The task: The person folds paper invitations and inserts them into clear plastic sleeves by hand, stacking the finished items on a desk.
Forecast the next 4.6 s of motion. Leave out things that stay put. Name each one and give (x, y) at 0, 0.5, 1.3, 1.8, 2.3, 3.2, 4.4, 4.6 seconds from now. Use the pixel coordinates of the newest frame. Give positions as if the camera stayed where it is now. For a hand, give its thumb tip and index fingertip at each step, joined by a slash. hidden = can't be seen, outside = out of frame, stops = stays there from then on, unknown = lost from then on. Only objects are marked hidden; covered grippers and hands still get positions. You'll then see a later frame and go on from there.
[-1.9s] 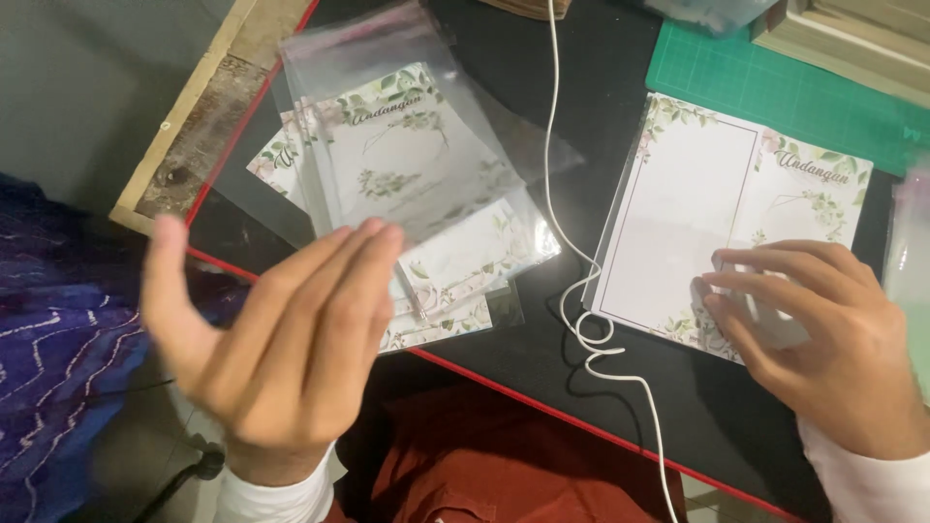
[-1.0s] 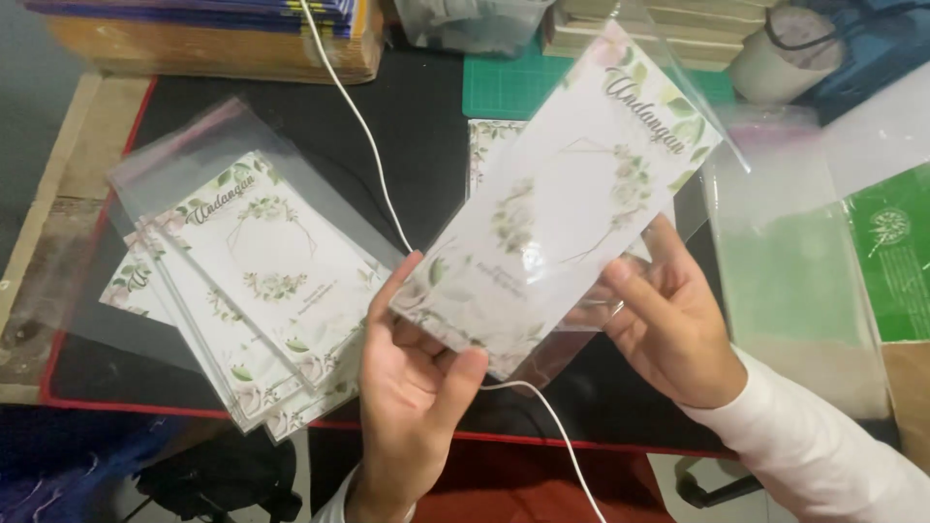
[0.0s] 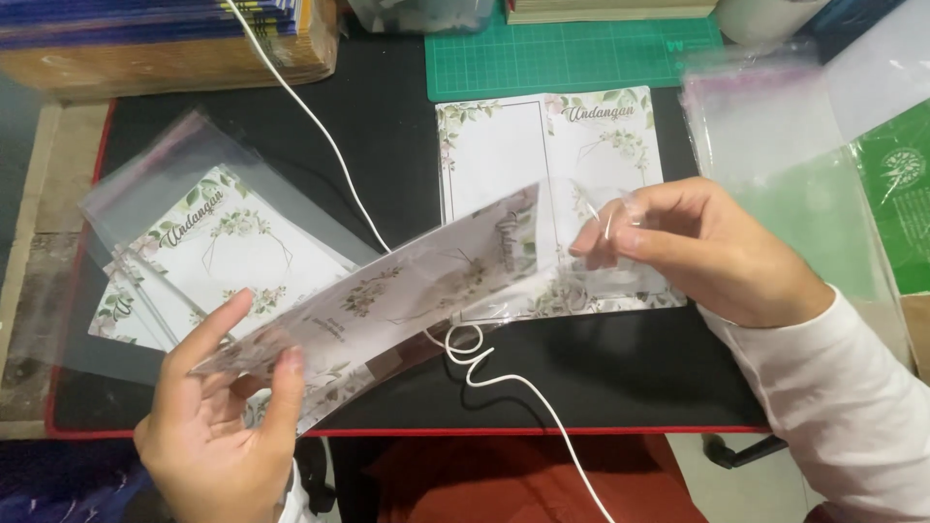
floral paper invitation: (392, 298) (403, 321) (438, 332) (587, 158) (612, 135) (630, 142) (566, 167) (566, 167)
clear plastic sleeve: (421, 288) (454, 301) (459, 333) (479, 193) (485, 179) (509, 159) (648, 78) (707, 43)
left hand: (294, 344)/(237, 303) (298, 362)/(238, 308) (328, 377)/(290, 297) (277, 385)/(154, 285) (268, 298)/(279, 276) (375, 256)/(361, 134) unknown
right hand: (621, 238)/(601, 251) (710, 211)/(637, 242) (591, 293)/(583, 272) (735, 106)/(723, 121) (777, 85)/(761, 107) (799, 80)/(787, 102) (676, 224)/(682, 90) (719, 150)/(679, 96)

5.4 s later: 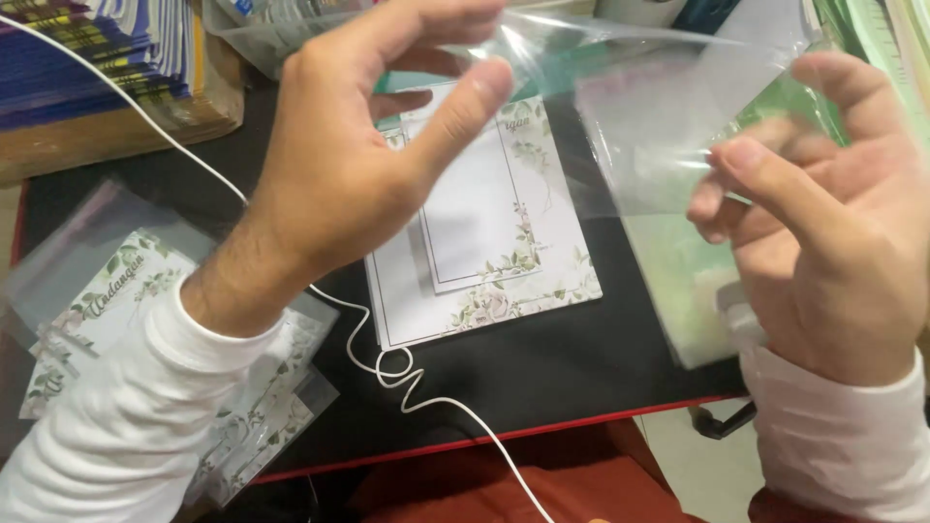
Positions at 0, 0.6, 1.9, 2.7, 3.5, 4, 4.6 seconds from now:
floral paper invitation: (472, 203) (472, 203) (472, 203) (472, 203) (453, 182) (478, 222) (486, 147)
clear plastic sleeve: (661, 116) (715, 198) (728, 203) (655, 180) stops
left hand: (503, 76)/(500, 19) (589, 271)/(657, 189) (689, 249)/(689, 197) (466, 295)/(476, 203) (459, 271)/(421, 159) (406, 188)/(372, 112) (357, 155)/(344, 129)
right hand: (729, 149)/(795, 65) (781, 303)/(838, 263) (795, 343)/(818, 300) (675, 295)/(676, 265) (506, 198)/(509, 139) (535, 197)/(504, 176) (631, 107)/(564, 40)

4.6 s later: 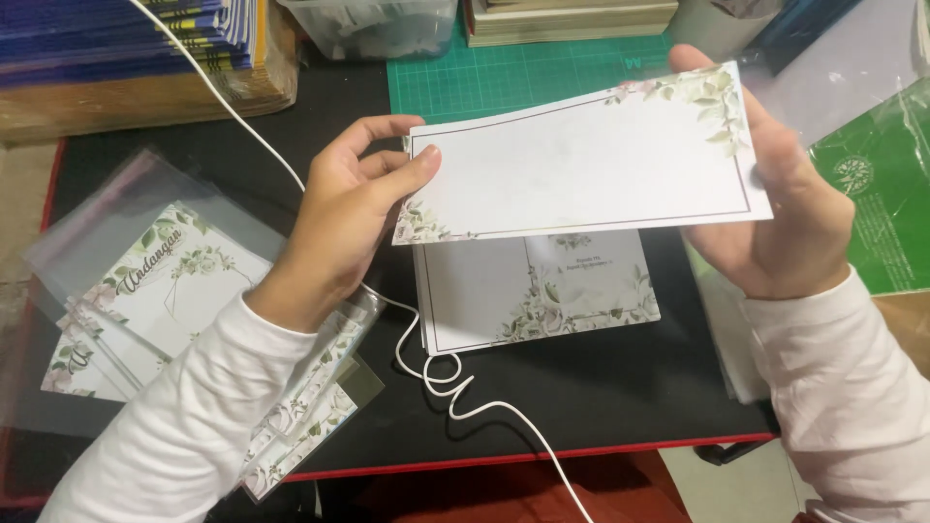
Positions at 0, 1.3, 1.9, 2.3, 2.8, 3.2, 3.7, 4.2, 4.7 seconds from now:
floral paper invitation: (581, 163) (584, 144) (520, 226) (531, 223) (519, 222) (519, 222) (514, 236) (510, 240) (504, 234)
left hand: (435, 157)/(420, 127) (415, 177)/(445, 135) (544, 406)/(584, 305) (530, 376)/(554, 280) (528, 357)/(551, 273) (449, 182)/(403, 113) (420, 178)/(414, 131) (418, 184)/(417, 135) (495, 250)/(518, 185)
right hand: (772, 139)/(676, 55) (707, 118)/(702, 74) (609, 159)/(608, 148) (623, 159)/(620, 149) (565, 261)/(562, 195) (568, 378)/(531, 233) (555, 362)/(521, 251) (552, 367)/(518, 254) (537, 336)/(515, 276)

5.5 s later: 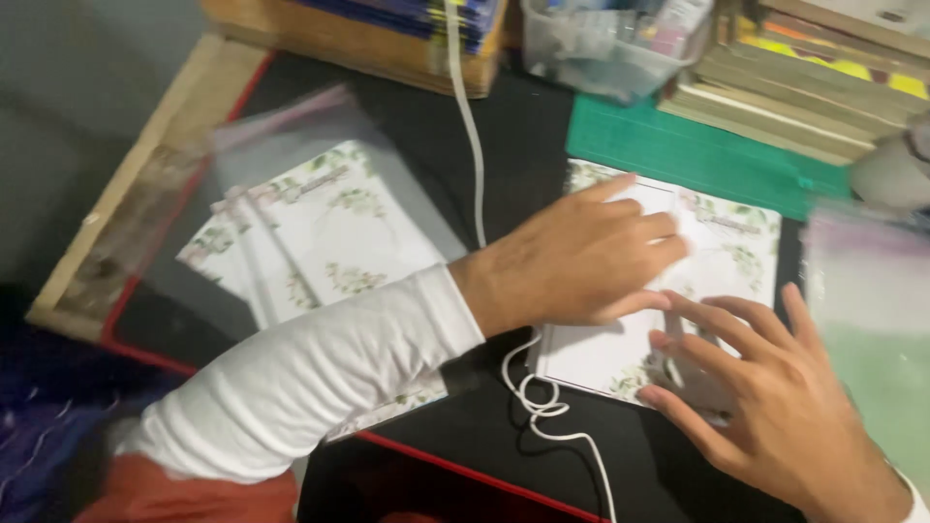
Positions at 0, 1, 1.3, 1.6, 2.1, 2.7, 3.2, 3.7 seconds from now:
floral paper invitation: (349, 247) (361, 259) (247, 262) (663, 379) (760, 288) (611, 237) (593, 227) (594, 254)
clear plastic sleeve: (341, 218) (355, 234) (262, 229) (708, 376) (804, 281) (632, 247) (620, 240) (629, 270)
left hand: (674, 310)/(671, 258) (377, 325)/(380, 339) (115, 498)/(192, 432) outside/(630, 498) (676, 282)/(598, 178) (584, 183)/(600, 159) (573, 176)/(588, 150) (570, 179)/(583, 155)
right hand: (648, 396)/(655, 351) (676, 338)/(683, 307) (718, 334)/(717, 315) (899, 371)/(779, 282) (920, 330)/(914, 327) (872, 278)/(872, 244) (872, 296)/(869, 303) (891, 342)/(825, 337)

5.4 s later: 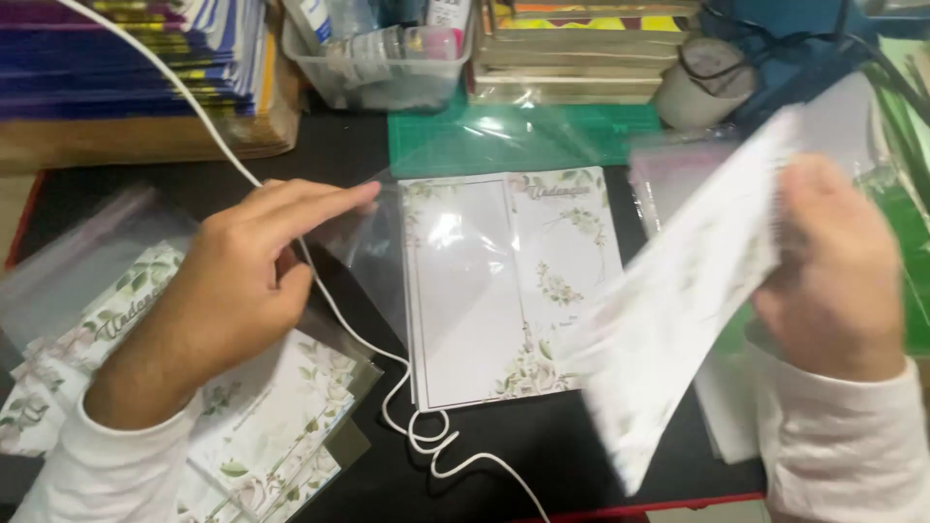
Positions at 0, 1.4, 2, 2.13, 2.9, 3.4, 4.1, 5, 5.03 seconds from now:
floral paper invitation: (690, 298) (580, 306) (580, 306) (580, 306) (580, 306) (561, 322) (562, 216) (601, 261) (603, 260)
clear plastic sleeve: (472, 203) (724, 233) (785, 281) (779, 287) (759, 284) (711, 292) stops
left hand: (303, 257)/(378, 182) (808, 322)/(786, 300) (744, 339)/(772, 323) (704, 333)/(716, 333) (692, 378)/(702, 312) (545, 403)/(527, 249) (543, 328)/(454, 168) (555, 396)/(569, 272) (557, 397)/(569, 270)
right hand: (803, 168)/(768, 156) (896, 358)/(901, 342) (873, 343)/(854, 341) (848, 367)/(837, 354) (773, 402)/(761, 385) (715, 368)/(706, 354) (580, 253)/(573, 261) (607, 323)/(556, 200) (604, 318)/(555, 202)

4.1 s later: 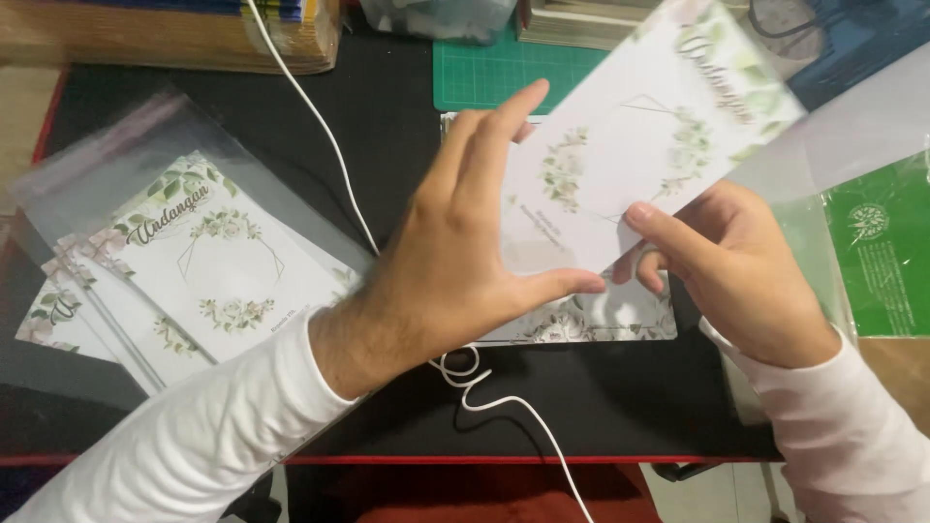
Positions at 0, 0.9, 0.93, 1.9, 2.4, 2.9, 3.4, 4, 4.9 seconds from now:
floral paper invitation: (639, 160) (712, 198) (714, 198) (636, 159) (566, 215) (559, 219) (563, 213) (560, 215) (540, 214)
left hand: (600, 280)/(535, 91) (620, 346)/(643, 220) (622, 347)/(643, 218) (602, 285)/(540, 126) (483, 238)/(483, 193) (544, 377)/(569, 214) (529, 349)/(549, 230) (521, 344)/(538, 236) (518, 344)/(492, 269)
right hand: (639, 208)/(626, 217) (684, 275)/(621, 148) (680, 270)/(620, 150) (683, 202)/(694, 144) (652, 216)/(662, 140) (635, 223)/(657, 154) (605, 364)/(604, 190) (596, 350)/(590, 215) (561, 327)/(552, 292)

